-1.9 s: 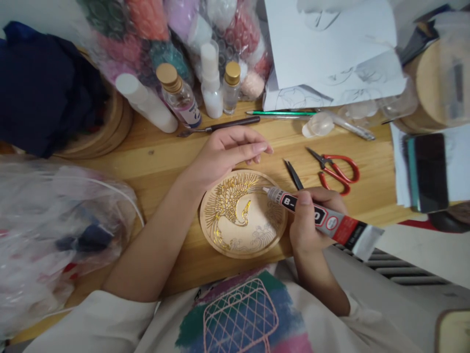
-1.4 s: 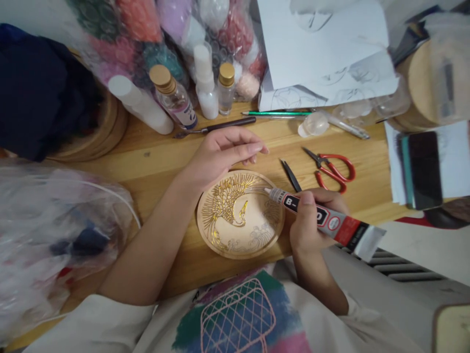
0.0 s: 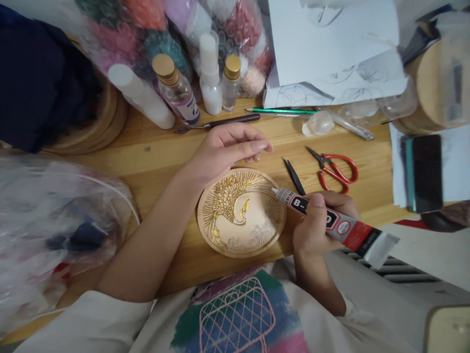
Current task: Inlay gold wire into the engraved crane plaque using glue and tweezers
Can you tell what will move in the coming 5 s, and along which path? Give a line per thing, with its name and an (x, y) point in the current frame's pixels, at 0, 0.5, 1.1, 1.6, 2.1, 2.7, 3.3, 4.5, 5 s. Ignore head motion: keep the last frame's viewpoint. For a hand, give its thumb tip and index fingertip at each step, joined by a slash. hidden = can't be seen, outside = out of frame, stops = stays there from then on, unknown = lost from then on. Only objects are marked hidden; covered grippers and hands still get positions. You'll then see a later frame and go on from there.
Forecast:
B-7000 glue tube: (336, 224) (336, 224) (338, 229) (339, 231) (337, 230) (325, 224) (348, 193) hidden hidden
right hand: (317, 195)/(304, 204) (315, 194)/(303, 203) (322, 199)/(309, 207) (324, 200)/(314, 210) (321, 199)/(311, 209) (306, 196)/(297, 204) (359, 175)/(347, 185) unknown

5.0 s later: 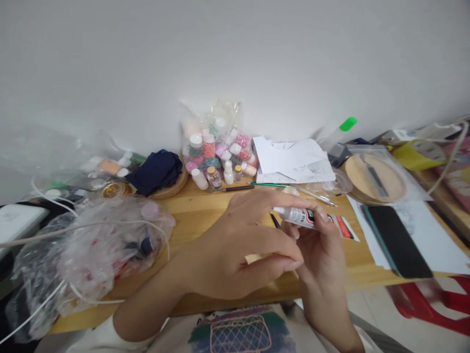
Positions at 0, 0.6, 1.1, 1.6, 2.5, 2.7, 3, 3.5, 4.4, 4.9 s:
B-7000 glue tube: (316, 220) (314, 219) (313, 219) (313, 219) (307, 216) stops
left hand: (299, 263)/(301, 267) (299, 260)/(299, 267) (299, 256)/(298, 265) (294, 248)/(296, 256) (292, 245)/(293, 253) (294, 246)/(294, 255) (294, 247)/(294, 255) (292, 246)/(291, 255) (291, 245)/(290, 254) (288, 241)/(289, 249)
right hand: (314, 208)/(306, 215) (315, 208)/(305, 214) (314, 207)/(300, 214) (314, 207)/(302, 211) (309, 203)/(298, 212) stops

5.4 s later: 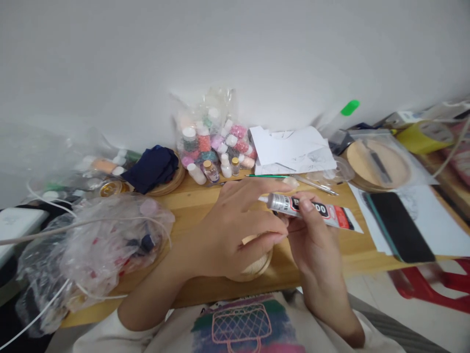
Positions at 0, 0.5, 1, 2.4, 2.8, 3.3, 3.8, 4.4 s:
B-7000 glue tube: (311, 210) (311, 213) (291, 204) (223, 194) stops
black tweezers: hidden hidden hidden (311, 240) (290, 263) (279, 285) (284, 290) (285, 286)
left hand: (278, 227)/(283, 236) (276, 230)/(280, 237) (260, 217)/(265, 224) (238, 230)/(241, 231) (243, 244)/(250, 242) (252, 270)/(257, 270) (258, 280)/(261, 277) (258, 281)/(260, 278)
right hand: (299, 196)/(296, 199) (294, 205)/(298, 200) (285, 194)/(276, 196) (309, 226)/(304, 223) (270, 254)/(275, 242) (256, 270)/(264, 262) (259, 279)/(266, 271) (262, 281)/(267, 268)

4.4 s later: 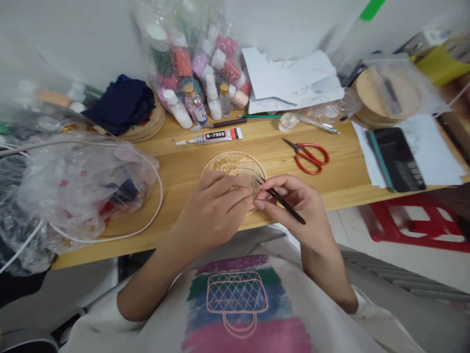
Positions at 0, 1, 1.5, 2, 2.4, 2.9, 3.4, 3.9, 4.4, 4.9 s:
black tweezers: (282, 201) (308, 202) (287, 223) (277, 230) (277, 229) (277, 228) (287, 190) (278, 174) stops
left hand: (252, 203)/(254, 203) (245, 199)/(243, 203) (222, 212)/(222, 216) (232, 211)/(228, 217) (235, 213)/(231, 218) (235, 211)/(232, 216) (230, 183)/(230, 180) (231, 177)/(232, 161) (232, 178)/(234, 165) (232, 180)/(235, 167)
right hand: (256, 204)/(262, 191) (283, 195)/(285, 182) (270, 217)/(260, 208) (259, 227)/(248, 221) (260, 225)/(247, 220) (259, 225)/(248, 221) (269, 190)/(264, 186) (263, 173)/(258, 167) stops

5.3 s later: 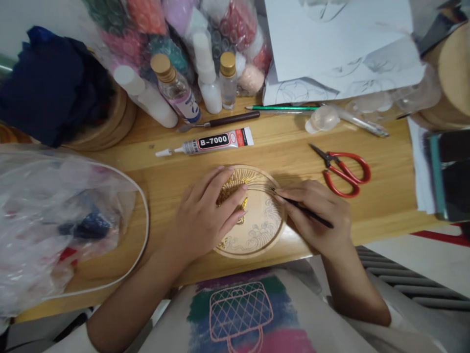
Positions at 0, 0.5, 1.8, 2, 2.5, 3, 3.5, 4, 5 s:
black tweezers: (303, 208) (304, 206) (304, 204) (305, 204) (305, 204) (304, 204) (303, 204) (325, 198) (310, 199)
right hand: (280, 204)/(274, 196) (280, 203)/(274, 194) (279, 200)/(274, 194) (279, 200)/(275, 193) (280, 199)/(275, 194) (278, 200)/(275, 193) (277, 199)/(274, 194) (289, 193)/(292, 186) (283, 196)/(280, 192)

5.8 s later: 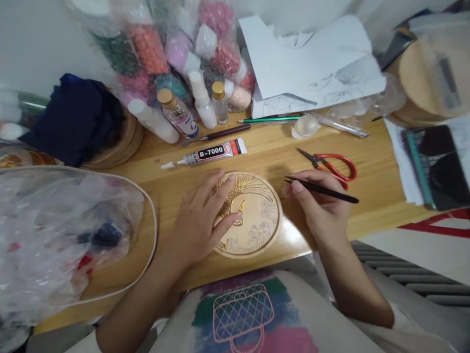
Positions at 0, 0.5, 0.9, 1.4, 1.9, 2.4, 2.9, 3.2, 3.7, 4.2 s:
black tweezers: (322, 190) (288, 213) (278, 224) (275, 222) (273, 221) (272, 222) (287, 218) (308, 200) (291, 189) (289, 189)
left hand: (235, 213)/(236, 180) (241, 226)/(243, 191) stops
right hand: (292, 185)/(294, 178) (277, 205)/(272, 195) (260, 216)/(259, 203) (257, 217)/(258, 202) (256, 219)/(256, 201) (254, 219)/(254, 201) (271, 211)/(267, 195) (281, 198)/(283, 183) (268, 192)/(264, 186) (267, 192)/(263, 186)

